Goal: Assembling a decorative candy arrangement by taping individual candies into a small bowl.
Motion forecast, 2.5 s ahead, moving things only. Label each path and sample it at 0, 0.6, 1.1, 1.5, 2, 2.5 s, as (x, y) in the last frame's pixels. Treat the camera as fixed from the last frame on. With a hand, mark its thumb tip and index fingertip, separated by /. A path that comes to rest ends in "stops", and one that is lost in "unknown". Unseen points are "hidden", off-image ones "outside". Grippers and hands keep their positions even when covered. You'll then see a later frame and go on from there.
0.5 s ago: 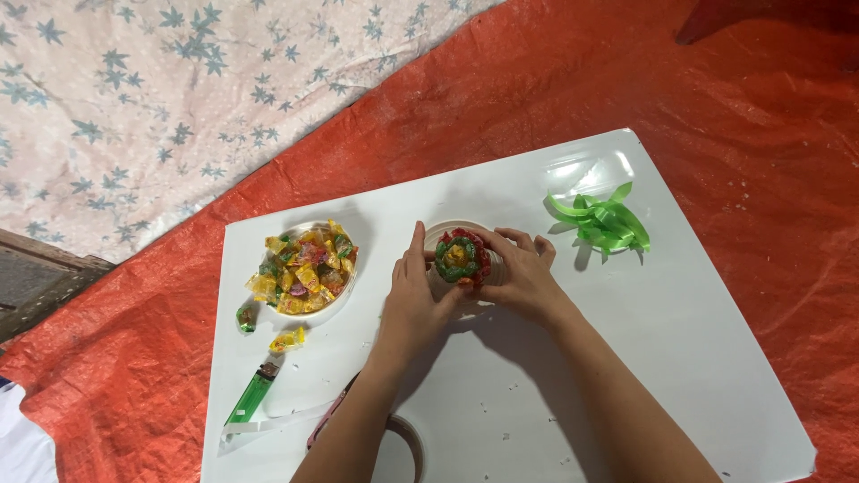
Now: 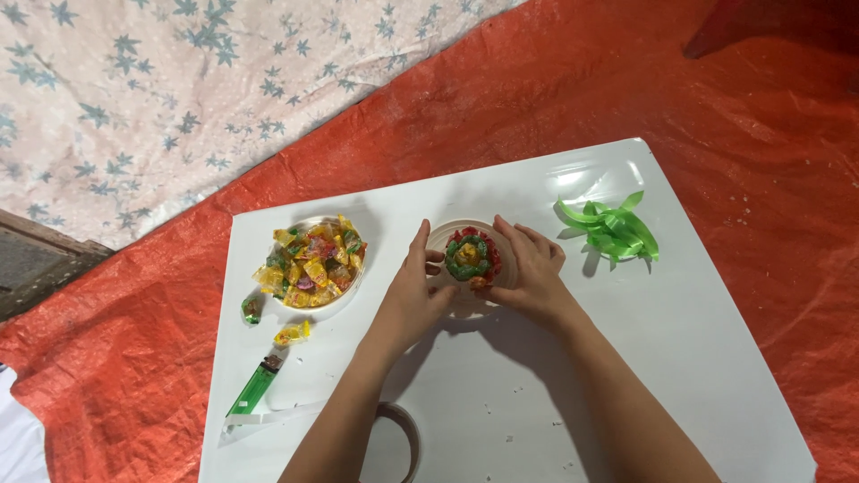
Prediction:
white tape roll with red inner core: (388, 443) (388, 443) (388, 443) (374, 453) (441, 402) (476, 291)
left hand: (456, 289)/(421, 224) (366, 286)/(364, 227) (370, 395)/(356, 377) (366, 406)/(369, 403) (430, 372)/(430, 366) (448, 329)/(444, 247)
right hand: (473, 295)/(500, 219) (508, 285)/(503, 213) (560, 244)/(546, 226) (571, 236)/(557, 226) (496, 304)/(461, 314) (529, 283)/(511, 298)

